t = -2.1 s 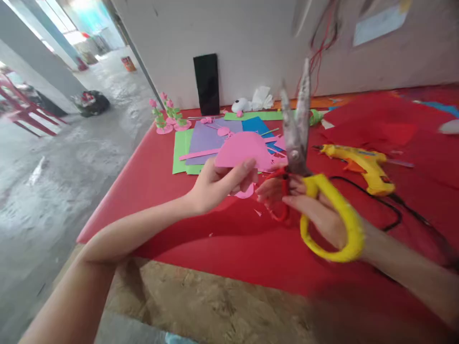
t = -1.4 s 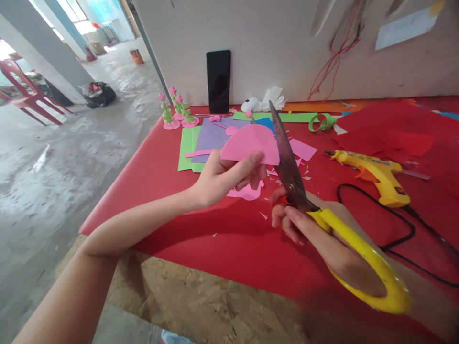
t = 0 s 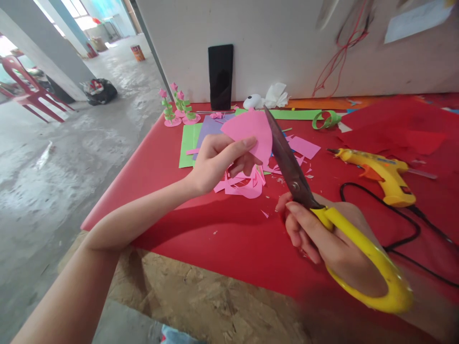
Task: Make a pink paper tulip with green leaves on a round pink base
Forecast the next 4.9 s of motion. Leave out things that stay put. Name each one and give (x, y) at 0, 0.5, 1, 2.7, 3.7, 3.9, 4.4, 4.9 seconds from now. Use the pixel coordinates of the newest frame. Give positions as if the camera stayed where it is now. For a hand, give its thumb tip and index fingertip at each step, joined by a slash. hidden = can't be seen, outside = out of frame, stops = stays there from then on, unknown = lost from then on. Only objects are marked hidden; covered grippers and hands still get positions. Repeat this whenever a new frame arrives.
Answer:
large scissors with yellow and red handles: (307, 199) (302, 197) (303, 196) (301, 197) (316, 177) (316, 177) (372, 172) (308, 200)
pink paper semicircle: (252, 132) (253, 128) (262, 145) (263, 154) (270, 151) (269, 148) (282, 198) (270, 173)
left hand: (265, 133)/(229, 176) (266, 130)/(232, 167) (281, 156)/(234, 181) (267, 154)/(228, 169) (279, 157)/(242, 179) (279, 159)/(248, 181) (297, 197)/(264, 206) (293, 153)/(252, 187)
right hand: (284, 201)/(278, 217) (280, 205)/(266, 213) (286, 200)/(280, 221) (285, 199)/(272, 212) (290, 180)/(296, 215) (284, 193)/(276, 195) (295, 190)/(313, 176) (284, 203)/(274, 204)

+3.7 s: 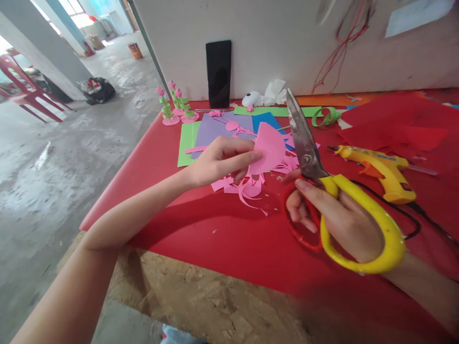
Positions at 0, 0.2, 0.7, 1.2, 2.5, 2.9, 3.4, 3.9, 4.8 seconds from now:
large scissors with yellow and red handles: (316, 174) (316, 174) (373, 168) (307, 197) (315, 182) (325, 178) (344, 171) (326, 183) (306, 198)
pink paper semicircle: (268, 148) (268, 145) (281, 196) (269, 171) (276, 168) (285, 182) (288, 172) (259, 153) (252, 146)
left hand: (278, 154)/(240, 178) (278, 156)/(247, 179) (296, 195)/(263, 204) (291, 149)/(250, 185) (291, 153)/(267, 190) (284, 187)/(300, 167) (302, 201)/(296, 172) (285, 161)/(271, 192) (290, 153)/(284, 182)
right hand: (289, 177)/(295, 213) (283, 191)/(275, 193) (294, 188)/(313, 173) (283, 201)/(273, 202) (290, 180)/(302, 217) (292, 189)/(320, 245) (305, 186)/(317, 210) (291, 196)/(276, 200) (283, 201)/(273, 207)

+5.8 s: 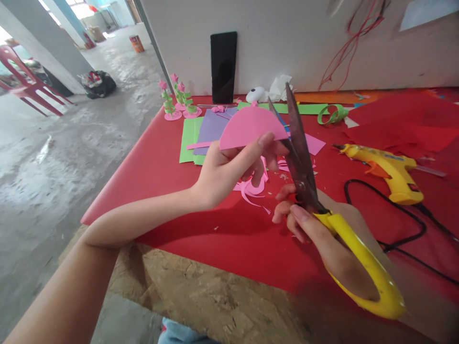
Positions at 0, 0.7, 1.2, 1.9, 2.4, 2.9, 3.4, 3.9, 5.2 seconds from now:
large scissors with yellow and red handles: (310, 199) (308, 200) (308, 198) (307, 197) (313, 196) (310, 195) (307, 194) (323, 179) hidden
pink paper semicircle: (252, 127) (255, 131) (252, 130) (254, 134) (256, 136) (254, 138) (259, 148) (271, 165) (288, 206)
left hand: (289, 126)/(287, 159) (284, 134)/(291, 164) (284, 129)/(280, 167) (283, 138)/(276, 175) (288, 139)/(281, 171) (284, 145)/(273, 175) (295, 153)/(268, 182) (297, 181)/(245, 198) (309, 183)/(267, 186)

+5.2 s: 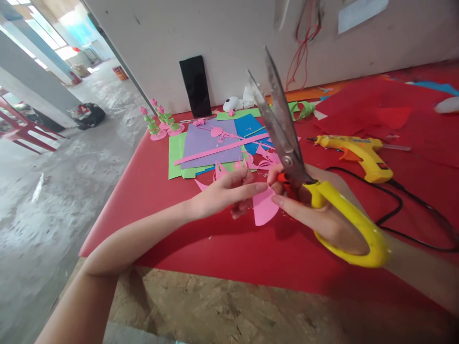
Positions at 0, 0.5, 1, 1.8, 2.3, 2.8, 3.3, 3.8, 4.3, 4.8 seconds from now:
large scissors with yellow and red handles: hidden hidden (303, 176) (279, 195) (279, 198) (279, 197) (280, 197) (278, 195) (279, 192) (274, 195)
pink paper semicircle: (265, 205) (261, 201) (249, 188) (217, 156) (215, 155) (216, 156) (217, 156) (218, 156) (220, 155) (216, 154)
left hand: (276, 182)/(246, 189) (281, 213)/(252, 231) (270, 197)/(257, 212) (239, 151)/(233, 186) (237, 152)/(233, 183) (242, 154)/(236, 179) (242, 155)/(236, 179) (246, 153)/(243, 177) (244, 151)/(244, 178) (237, 151)/(242, 176)

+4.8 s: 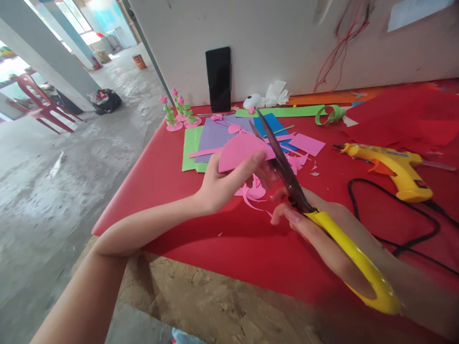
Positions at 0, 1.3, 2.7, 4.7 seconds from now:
large scissors with yellow and red handles: (300, 201) hidden (300, 192) (350, 166)
pink paper semicircle: (243, 150) (243, 150) (244, 150) (288, 202)
left hand: (270, 149)/(267, 176) (272, 149)/(265, 173) (265, 152)/(265, 174) (284, 215)/(302, 183)

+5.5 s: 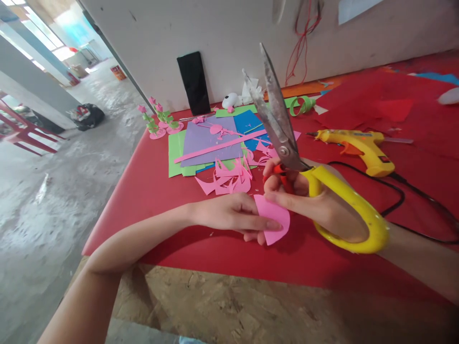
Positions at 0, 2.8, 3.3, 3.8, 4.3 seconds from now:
large scissors with yellow and red handles: (291, 162) (276, 193) (276, 196) stops
pink paper semicircle: (274, 217) (228, 152) (233, 158) stops
left hand: (291, 237)/(263, 251) (247, 149)/(236, 184) (255, 158)/(241, 196) (254, 157)/(246, 198) (251, 154)/(244, 194)
right hand: (262, 189)/(263, 176) (260, 200)/(253, 207) (259, 198)/(256, 209) (260, 197)/(259, 215) (262, 197)/(263, 216)

